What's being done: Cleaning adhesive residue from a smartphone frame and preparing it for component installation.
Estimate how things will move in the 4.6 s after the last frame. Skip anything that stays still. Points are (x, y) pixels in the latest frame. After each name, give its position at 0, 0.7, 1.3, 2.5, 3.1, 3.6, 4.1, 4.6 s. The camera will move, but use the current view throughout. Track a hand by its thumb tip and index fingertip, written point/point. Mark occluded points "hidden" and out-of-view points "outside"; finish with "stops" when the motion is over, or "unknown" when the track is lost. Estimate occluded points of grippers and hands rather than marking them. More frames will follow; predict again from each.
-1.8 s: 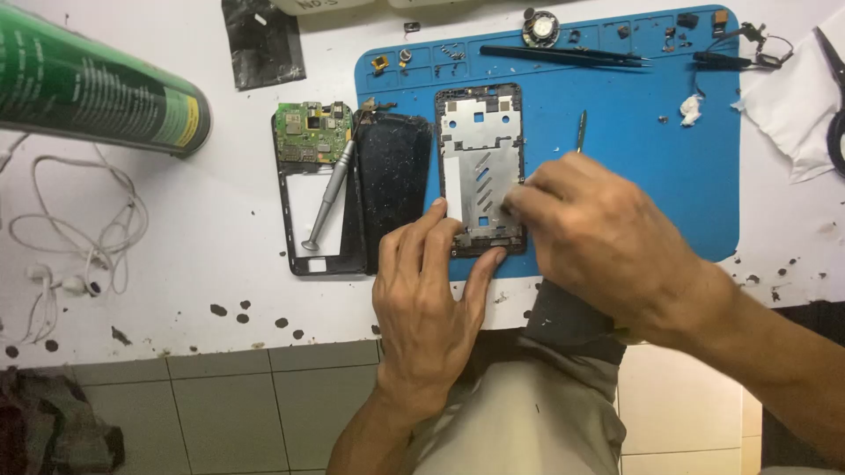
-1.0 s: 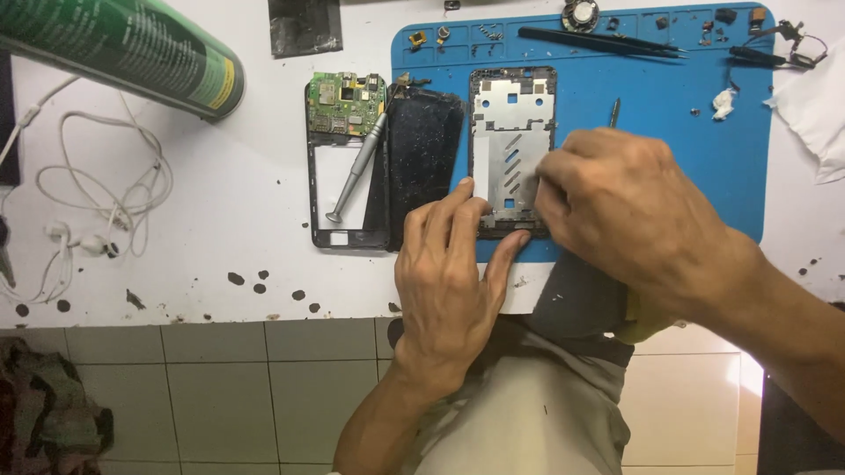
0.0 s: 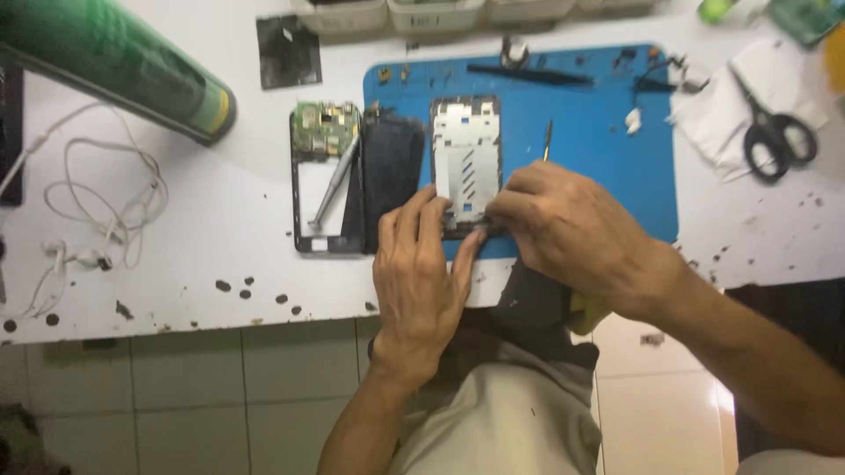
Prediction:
gray and yellow cloth: (544, 293) (566, 277) (567, 267) stops
small green bottle: (716, 9) (716, 9) outside (492, 137) (487, 134) (463, 173) (570, 97) outside
left hand: (477, 232)/(445, 204) (548, 302)/(550, 273) (540, 294)/(550, 258) (531, 296)/(548, 266) (531, 295)/(545, 266) (536, 296)/(548, 263) (535, 296)/(548, 263) (541, 288)/(555, 256)
right hand: (499, 216)/(491, 213) outside outside (482, 164)/(465, 132) (501, 156)/(487, 129) (495, 189)/(465, 168) (583, 128)/(595, 24) outside

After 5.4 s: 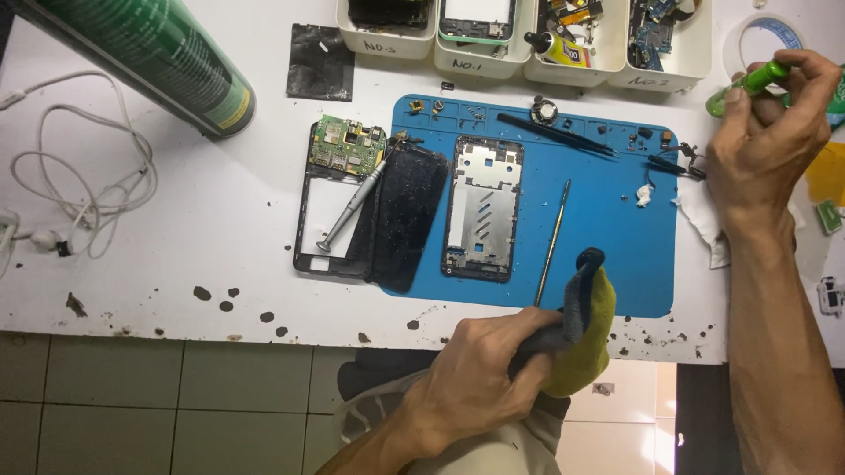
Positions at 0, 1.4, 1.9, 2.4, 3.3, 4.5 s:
gray and yellow cloth: (581, 330) (505, 326) (503, 322) (507, 317) (552, 306) (508, 308)
small green bottle: (747, 86) (722, 107) stops
left hand: (540, 352)/(564, 320) (457, 272)/(456, 260) stops
right hand: (743, 84)/(779, 60) (473, 238)/(473, 229) (469, 225)/(467, 221) (480, 216)/(475, 216) (588, 202)/(590, 193) (487, 215)/(487, 208)

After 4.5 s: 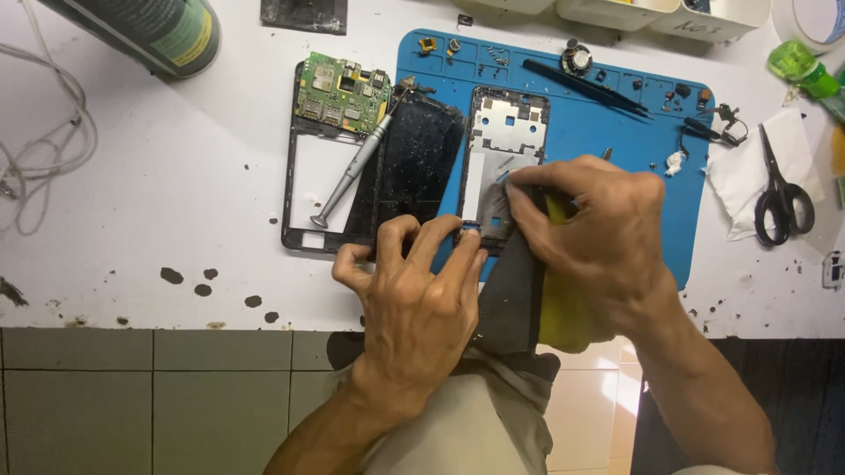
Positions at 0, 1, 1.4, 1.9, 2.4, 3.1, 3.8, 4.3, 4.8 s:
gray and yellow cloth: (533, 293) (529, 301) (524, 302) (525, 301) (531, 297) (527, 286) (536, 272) (532, 275) (526, 280)
right hand: (513, 187)/(514, 179) (497, 220)/(497, 209) (489, 209)/(479, 203) (489, 207)/(481, 200) (502, 214)/(493, 210) (502, 207)/(501, 194) (519, 175)/(530, 166) (506, 179)/(516, 176) (499, 198)/(504, 185)

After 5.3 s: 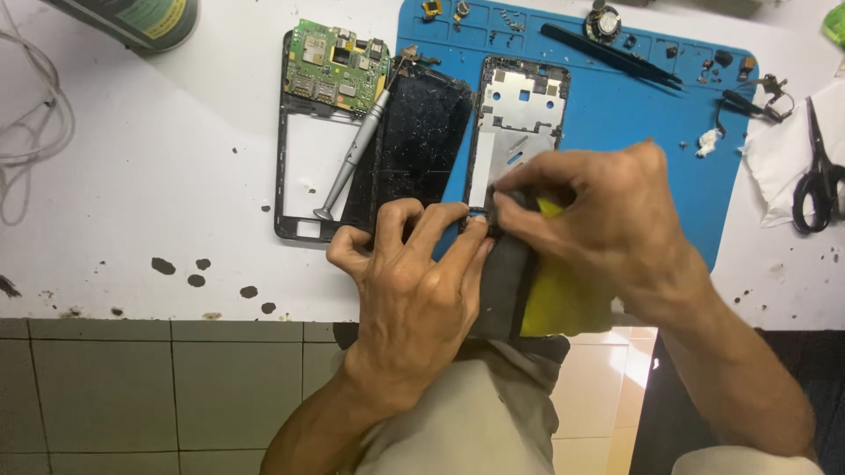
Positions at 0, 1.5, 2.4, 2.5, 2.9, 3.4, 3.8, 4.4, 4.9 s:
gray and yellow cloth: (536, 277) (553, 287) (554, 286) (553, 283) (546, 277) (542, 288) (591, 286) (551, 298) (558, 298)
right hand: (495, 206)/(501, 182) (543, 184)/(531, 167) (521, 172)/(524, 165) (537, 155)/(541, 150) (510, 157)/(509, 153) (500, 172)/(503, 177) (622, 165)/(637, 150) (534, 207)/(531, 187) (540, 202)/(534, 191)

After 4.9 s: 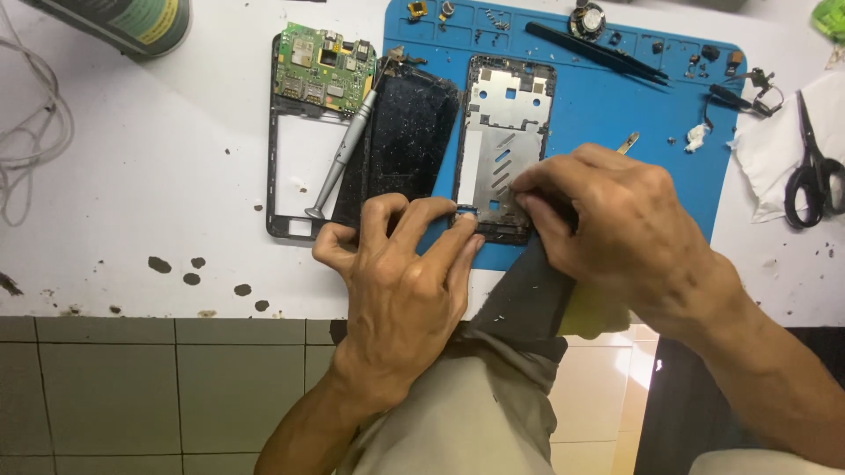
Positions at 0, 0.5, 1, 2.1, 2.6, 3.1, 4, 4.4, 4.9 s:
gray and yellow cloth: (544, 293) (542, 292) (535, 282) (538, 301) (531, 296) (523, 299) (523, 298) (520, 297) (550, 291)
right hand: (525, 198)/(519, 187) (521, 222)/(520, 200) (515, 178)/(516, 158) (530, 228)/(528, 215) (513, 196)/(514, 191) (495, 202)/(493, 203) (501, 197)/(501, 189) (498, 201)/(499, 200) (529, 222)/(530, 199)

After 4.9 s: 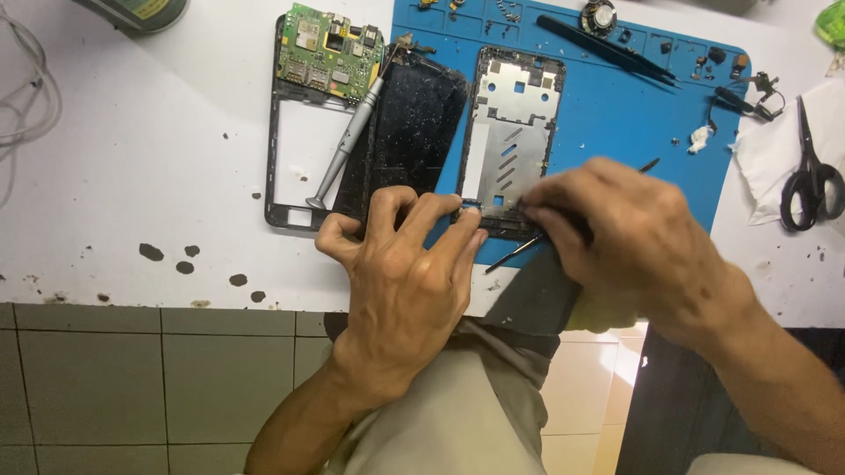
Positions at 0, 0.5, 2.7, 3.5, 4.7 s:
gray and yellow cloth: (554, 290) (559, 290) hidden (778, 282) (753, 273)
thin metal spudger: (526, 245) (526, 245) (526, 245) (227, 233) (214, 176)
phone frame with silver metal plate: (508, 141) (508, 147) (514, 156) (532, 157) (532, 157)
left hand: (476, 227)/(475, 225) (473, 226)/(474, 232) (511, 271)/(532, 250) (171, 345)/(152, 351) (205, 281)/(163, 256)

